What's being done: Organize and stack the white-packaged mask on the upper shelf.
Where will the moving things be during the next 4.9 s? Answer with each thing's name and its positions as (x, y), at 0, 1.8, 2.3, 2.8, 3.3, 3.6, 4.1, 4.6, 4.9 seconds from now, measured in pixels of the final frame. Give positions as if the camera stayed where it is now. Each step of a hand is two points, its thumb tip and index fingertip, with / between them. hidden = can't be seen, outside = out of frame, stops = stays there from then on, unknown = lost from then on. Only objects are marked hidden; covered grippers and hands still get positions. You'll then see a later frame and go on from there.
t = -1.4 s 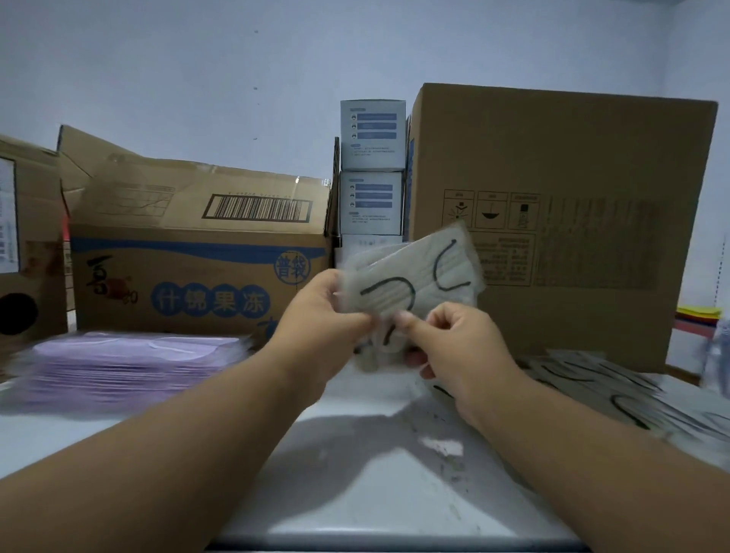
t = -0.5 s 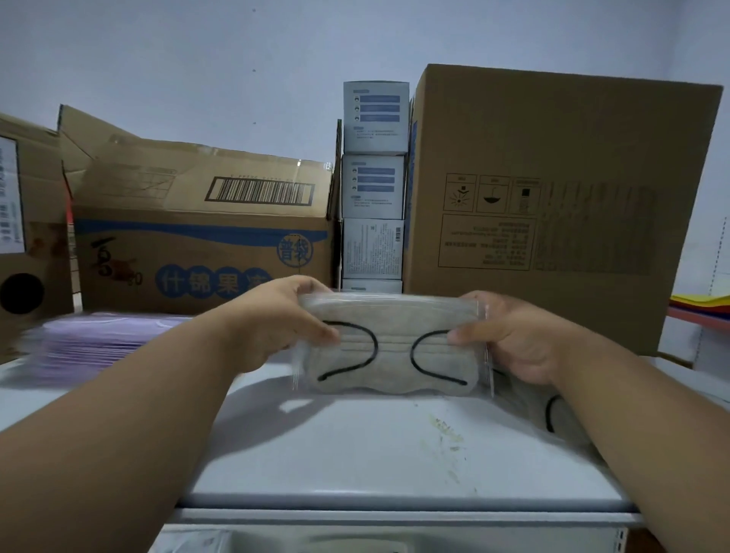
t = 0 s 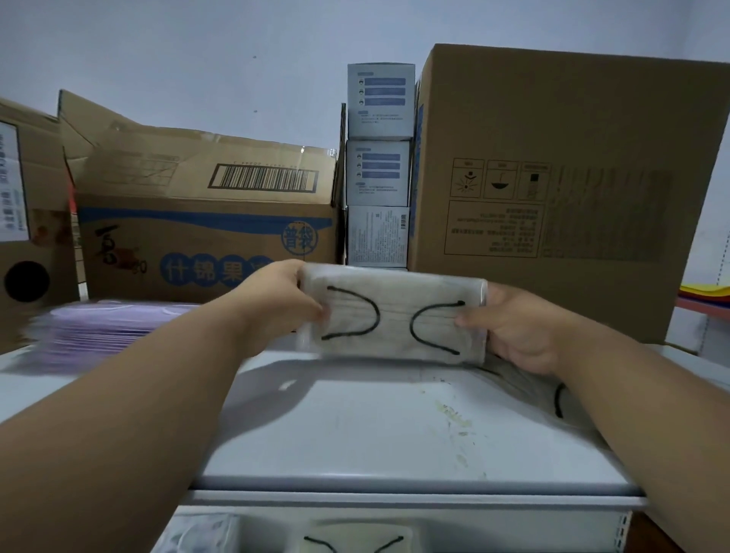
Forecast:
stack of white packaged masks: (394, 315) hidden (401, 350) stops
bunch of white packaged masks: (542, 393) (605, 382) (628, 367) (630, 358) (625, 313) (625, 320) (423, 275) (406, 343) (411, 350)
left hand: (323, 321)/(325, 292) (580, 376)/(560, 366) (608, 340)/(621, 344) (593, 316)/(588, 318) (614, 303)/(596, 277) (631, 284)/(586, 270) (387, 244)/(357, 237) (338, 372)/(344, 343) (332, 345)/(316, 291)
right hand: (452, 322)/(432, 297) (599, 350)/(614, 359) (663, 355)/(664, 374) (677, 349)/(638, 339) (689, 299)/(650, 302) (637, 301)/(616, 283) (500, 321)/(512, 308) (473, 338)/(474, 304) (486, 335)/(482, 320)

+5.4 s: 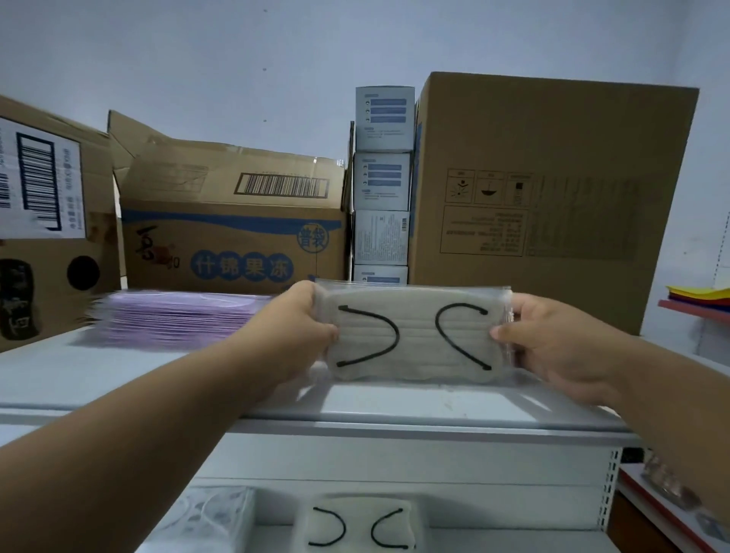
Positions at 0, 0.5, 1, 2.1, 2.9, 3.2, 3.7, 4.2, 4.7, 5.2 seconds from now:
bunch of white packaged masks: (413, 333) (415, 284) (402, 316) hidden hidden hidden hidden hidden hidden hidden
bunch of white packaged masks: (556, 379) (556, 379) hidden hidden (545, 361) (525, 353) (518, 326) (518, 328) (527, 314) (501, 330)
left hand: (338, 334)/(336, 316) (343, 265)/(355, 253) (363, 300)/(351, 304) (386, 307)/(391, 316) (560, 334)/(546, 345) (559, 335)/(544, 321) (548, 326)/(547, 313) (565, 326)/(559, 309) (579, 328)/(569, 324) (525, 327)/(523, 325)
right hand: (486, 335)/(464, 318) (464, 281)/(468, 278) (443, 306)/(444, 315) (430, 307)/(428, 320) (600, 345)/(602, 355) (615, 335)/(593, 330) (622, 313)/(615, 298) (584, 320)/(581, 300) (591, 325)/(575, 304) (612, 314)/(619, 330)

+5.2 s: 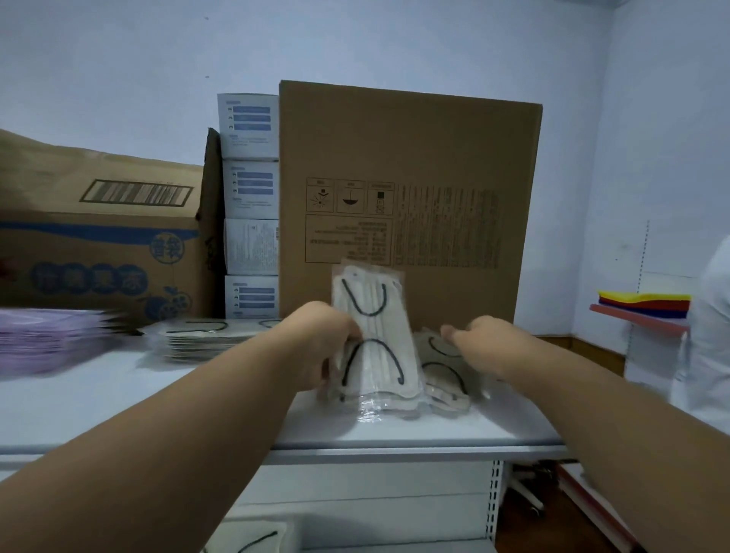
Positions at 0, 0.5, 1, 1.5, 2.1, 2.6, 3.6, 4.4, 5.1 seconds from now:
bunch of white packaged masks: (374, 340) (392, 338) (306, 272) (228, 280) (258, 285) (253, 287) (256, 273) (235, 284) (220, 286)
white packaged mask: (447, 371) (412, 372) (374, 373) stops
left hand: (356, 338)/(355, 335) (380, 339)/(375, 321) (290, 272)/(293, 264) (202, 289)/(208, 274) (208, 289)/(212, 279) (191, 275)/(203, 275) (176, 262)/(187, 267) (184, 275)/(182, 264) (167, 262)/(170, 256)
right hand: (442, 321)/(462, 337) (426, 312)/(418, 322) (312, 272)/(327, 254) (254, 285)/(262, 275) (305, 283)/(303, 274) (293, 293)/(294, 282) (309, 262)/(312, 246) (288, 281)/(285, 265) (271, 288)/(277, 278)

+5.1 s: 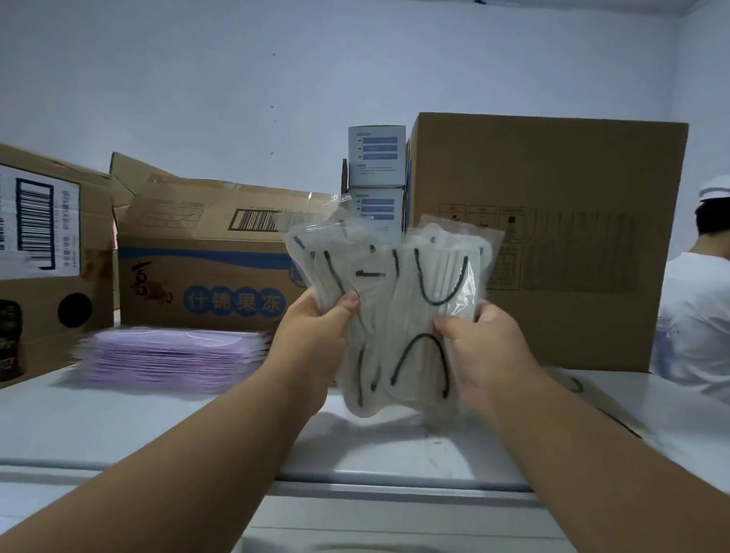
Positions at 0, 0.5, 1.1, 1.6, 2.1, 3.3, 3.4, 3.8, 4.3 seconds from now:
bunch of white packaged masks: (394, 314) (386, 305) (376, 306) (333, 289) (386, 310) (394, 348) (392, 317) (392, 344) (394, 340)
left hand: (353, 291)/(356, 285) (352, 299)/(361, 301) (366, 291)/(364, 295) (325, 275)/(318, 271) (307, 303)/(295, 283) (314, 356)/(330, 337) (318, 319)/(317, 304) (321, 332)/(337, 321) (341, 330)/(353, 332)
right hand: (435, 316)/(441, 306) (428, 277)/(433, 276) (392, 285)/(387, 291) (386, 295)/(400, 298) (444, 327)/(437, 297) (460, 347)/(444, 331) (457, 312)/(454, 300) (439, 340)/(448, 332) (436, 334)/(438, 332)

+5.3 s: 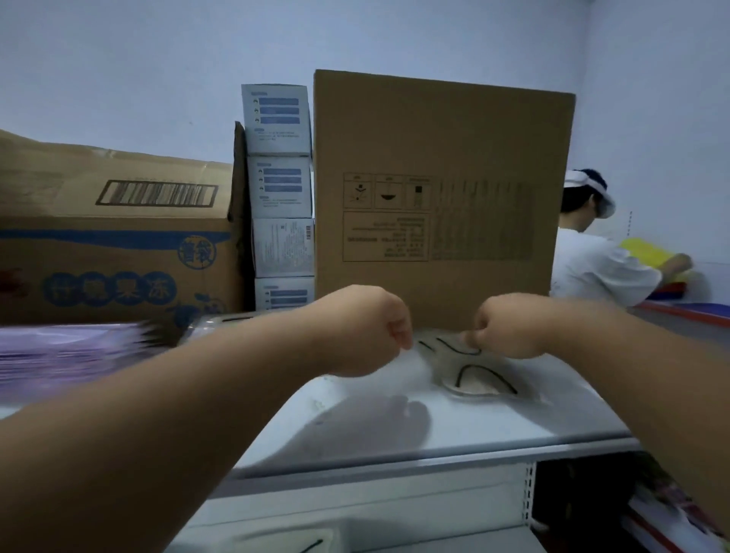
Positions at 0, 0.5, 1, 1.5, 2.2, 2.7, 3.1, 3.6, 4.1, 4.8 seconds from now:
stack of white packaged masks: (222, 325) (222, 325) (222, 325) (222, 325) (222, 325) (299, 340) (298, 337) (298, 327) (297, 332) (297, 341)
white packaged mask: (470, 365) (510, 361) (518, 275) (436, 304) (264, 286) (265, 314) hidden hidden hidden hidden
left hand: (386, 336)/(409, 348) (447, 338)/(453, 336) (427, 296)/(424, 287) (305, 320)/(302, 299) (189, 295)/(201, 302) (241, 301)/(229, 324) unknown
right hand: (458, 335)/(487, 347) (463, 372)/(469, 343) (484, 327)/(483, 322) (437, 304)/(445, 296) (339, 279)/(353, 267) (338, 299)/(361, 306) (321, 321)/(340, 326) (321, 321)/(335, 328) (347, 321)/(350, 285) (354, 366)/(358, 281)

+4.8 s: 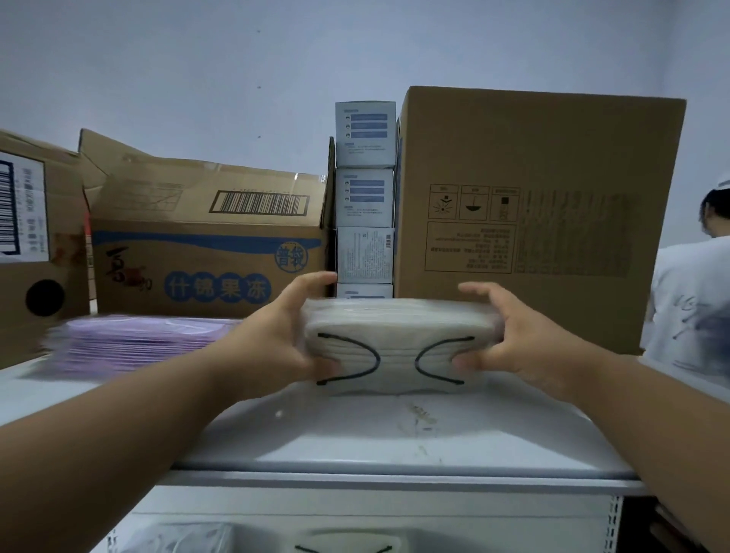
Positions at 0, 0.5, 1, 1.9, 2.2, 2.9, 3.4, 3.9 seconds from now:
stack of white packaged masks: (397, 345) (392, 347) (393, 347) (394, 328) (394, 345) (388, 357) stops
left hand: (337, 374)/(340, 275) (330, 370)/(343, 329) (330, 365)/(346, 325) (347, 329)/(337, 337) (349, 332)/(314, 315) (369, 338)/(356, 348) (359, 343)/(381, 350) (344, 332)/(373, 330)
right hand: (454, 374)/(453, 290) (450, 376)/(434, 325) (457, 364)/(441, 328) (437, 318)/(443, 322) (431, 335)/(453, 342) (415, 333)/(434, 355) (403, 349)/(398, 330) (415, 335)/(414, 327)

